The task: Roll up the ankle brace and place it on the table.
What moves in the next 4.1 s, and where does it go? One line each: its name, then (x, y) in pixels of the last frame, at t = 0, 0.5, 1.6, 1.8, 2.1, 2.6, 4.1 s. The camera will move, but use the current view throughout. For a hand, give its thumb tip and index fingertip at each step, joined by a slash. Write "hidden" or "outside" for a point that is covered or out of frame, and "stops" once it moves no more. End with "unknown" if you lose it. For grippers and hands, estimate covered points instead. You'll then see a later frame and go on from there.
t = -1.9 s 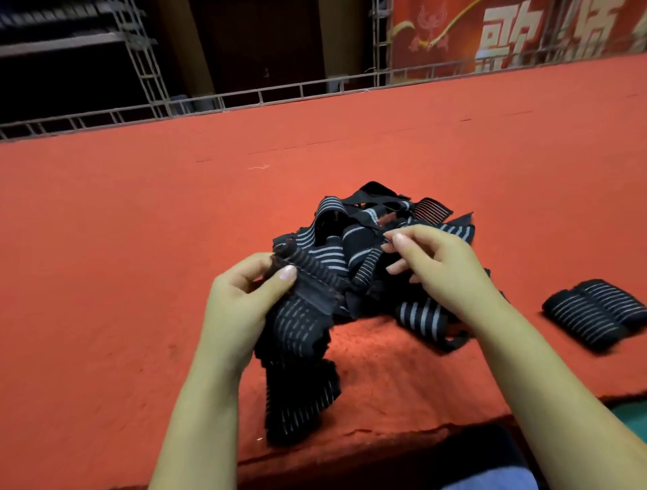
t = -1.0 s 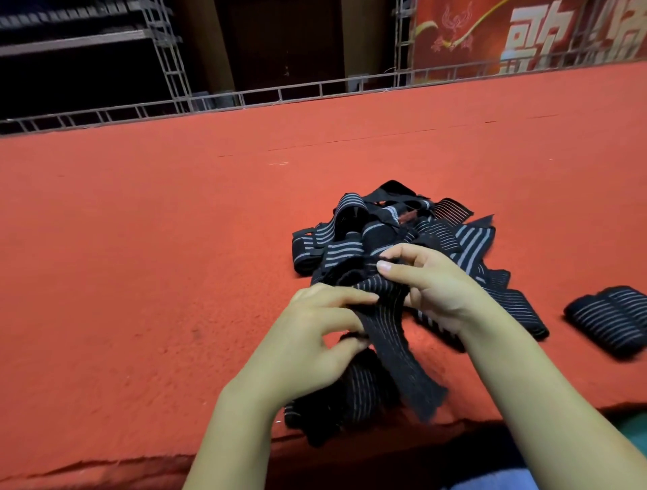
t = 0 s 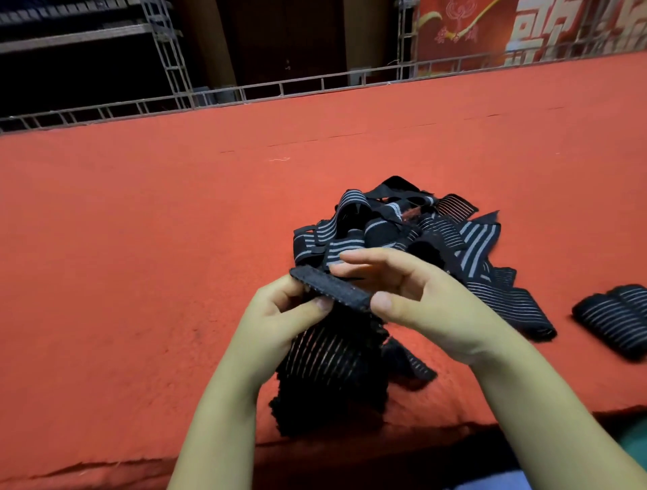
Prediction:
black pinstriped ankle brace: (332, 349) (327, 325) (372, 325) (367, 325) (367, 317) (379, 326) (348, 332)
left hand: (337, 306)/(345, 288) (306, 269)/(305, 270) (343, 273)/(353, 260) (350, 273)/(343, 266) (344, 276)/(338, 267) (357, 279)/(366, 281) (335, 276)/(346, 265)
right hand: (361, 300)/(340, 263) (404, 246)/(394, 239) (374, 268)/(384, 254) (371, 266)/(389, 248) (388, 262)/(395, 253) (388, 249)/(400, 247) (342, 276)/(347, 270)

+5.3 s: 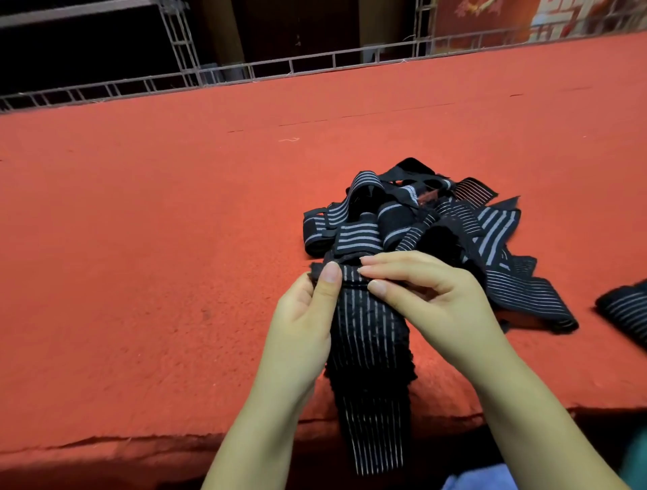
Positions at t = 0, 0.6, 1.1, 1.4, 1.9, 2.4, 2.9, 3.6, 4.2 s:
black pinstriped ankle brace: (366, 328) (364, 323) (365, 304) (354, 319) (363, 320) (378, 302) (355, 314) (375, 307) (368, 309)
left hand: (337, 270)/(361, 272) (349, 280)/(360, 268) (352, 259)/(369, 271) (334, 246)/(357, 286) (334, 272)/(355, 270) (375, 274)/(378, 269) (339, 257)/(353, 287) (368, 279)/(376, 263) (372, 282)/(366, 288)
right hand: (367, 285)/(360, 271) (366, 287)/(354, 272) (374, 251)/(369, 235) (360, 277)/(349, 248) (365, 274)/(356, 272) (396, 250)/(388, 247) (362, 294)/(361, 269) (387, 277)/(376, 266) (380, 273)/(376, 252)

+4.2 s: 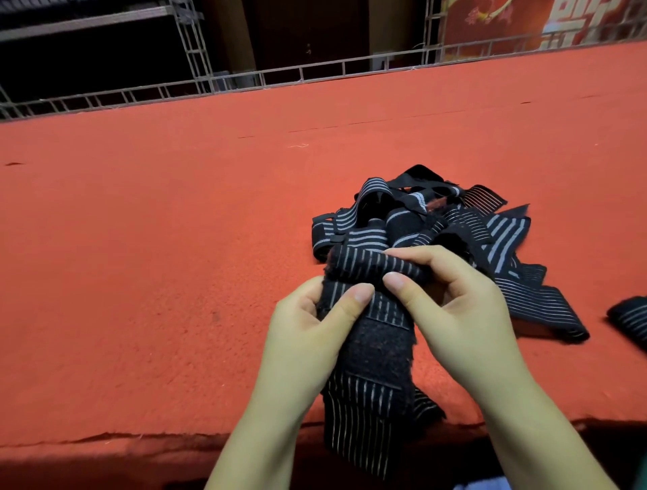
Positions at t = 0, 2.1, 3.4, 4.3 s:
black pinstriped ankle brace: (374, 313) (373, 317) (386, 320) (375, 315)
left hand: (378, 287)/(372, 292) (342, 273)/(350, 258) (364, 317)/(367, 262) (349, 304)/(354, 246)
right hand: (386, 278)/(383, 258) (392, 276)/(366, 262) (400, 295)/(394, 257) (396, 294)/(380, 270)

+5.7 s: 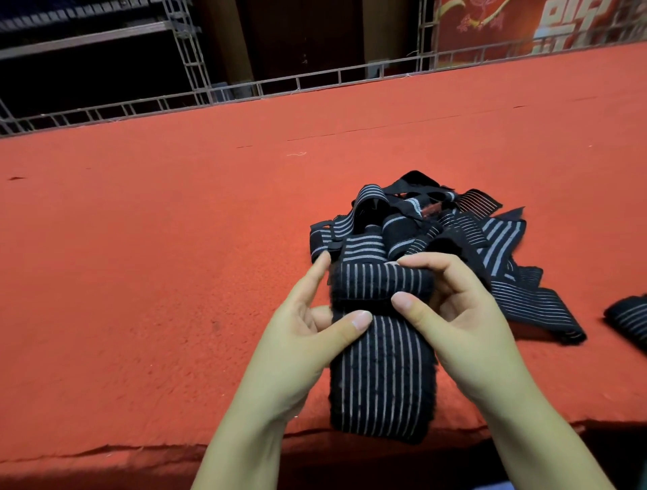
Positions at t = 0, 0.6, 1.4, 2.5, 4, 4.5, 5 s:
black pinstriped ankle brace: (380, 321) (369, 321) (379, 317) (350, 284) (375, 300) (386, 310) (544, 315)
left hand: (369, 318)/(339, 246) (355, 313)/(360, 277) (366, 331)/(346, 263) (327, 278)/(327, 246) (361, 323)/(349, 265) (356, 319)/(366, 289) (480, 336)/(498, 296)
right hand: (387, 298)/(396, 265) (416, 286)/(386, 257) (399, 305)/(395, 261) (373, 314)/(388, 288) (383, 312)/(391, 271) (405, 328)/(395, 303) (503, 345)/(499, 307)

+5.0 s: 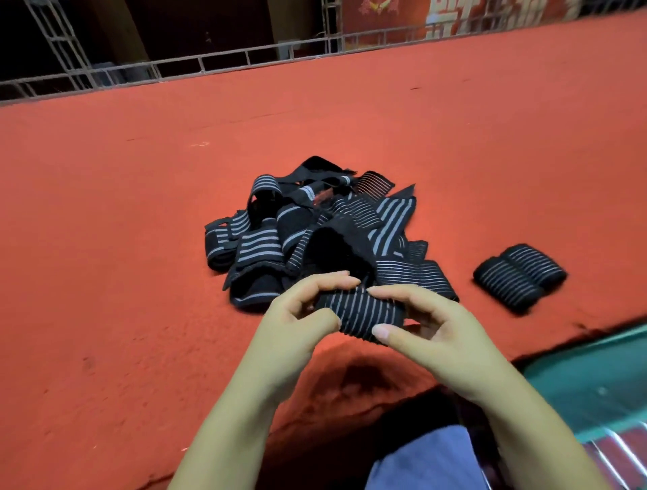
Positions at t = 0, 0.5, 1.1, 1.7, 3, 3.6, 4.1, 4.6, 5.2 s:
black pinstriped ankle brace: (361, 312) (581, 223) (576, 252) (545, 260) (545, 260) (545, 260) (545, 260) (545, 260) hidden
black pinstriped elastic strap: (339, 248) (339, 248) (339, 248) (335, 237) (249, 315) (235, 352) (259, 352) (284, 318) (212, 345)
left hand: (345, 328)/(362, 283) (476, 276)/(479, 250) (460, 274)/(465, 253) (314, 273)/(314, 255) (215, 314)/(199, 290) (199, 335)/(195, 318) (268, 299)/(265, 298) (233, 296)/(216, 255) (154, 340)/(151, 287)
right hand: (371, 331)/(367, 293) (571, 249)/(582, 221) (567, 268)/(568, 251) (333, 255)/(338, 221) (283, 301)/(270, 289) (240, 345)/(222, 342) (273, 341)/(257, 335) (303, 306)/(288, 289) (191, 308)/(163, 308)

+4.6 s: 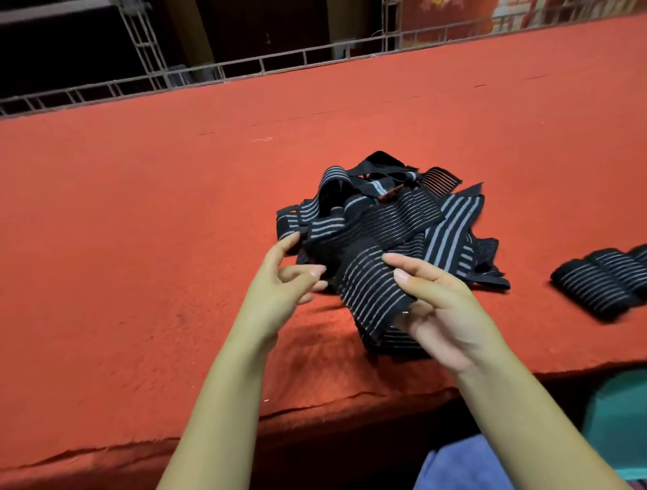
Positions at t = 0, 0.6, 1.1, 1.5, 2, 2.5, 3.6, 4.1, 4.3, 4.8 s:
black pinstriped elastic strap: (372, 291) (312, 305) (306, 330) (321, 329) (333, 331) (321, 316) (292, 335) (269, 314) (267, 303) (274, 296)
black pinstriped elastic strap: (399, 220) (399, 220) (399, 220) (399, 220) (386, 246) (350, 224) (305, 228) (242, 203) (252, 188) (313, 258)
left hand: (319, 270)/(304, 233) (281, 289)/(280, 246) (276, 265)/(271, 277) (291, 258)/(284, 248) (308, 271)/(314, 249) (291, 234)/(284, 215) (272, 220)/(278, 221) (200, 188)/(208, 192) (239, 169)/(243, 175) (262, 215)/(268, 247)
right hand: (393, 281)/(379, 264) (298, 271)/(272, 270) (333, 270)/(294, 291) (326, 313)/(319, 302) (375, 237)/(385, 215) (355, 201)/(361, 202) (372, 259)/(365, 251) (441, 249)/(414, 234) (385, 209)/(371, 190) (328, 220)/(327, 212)

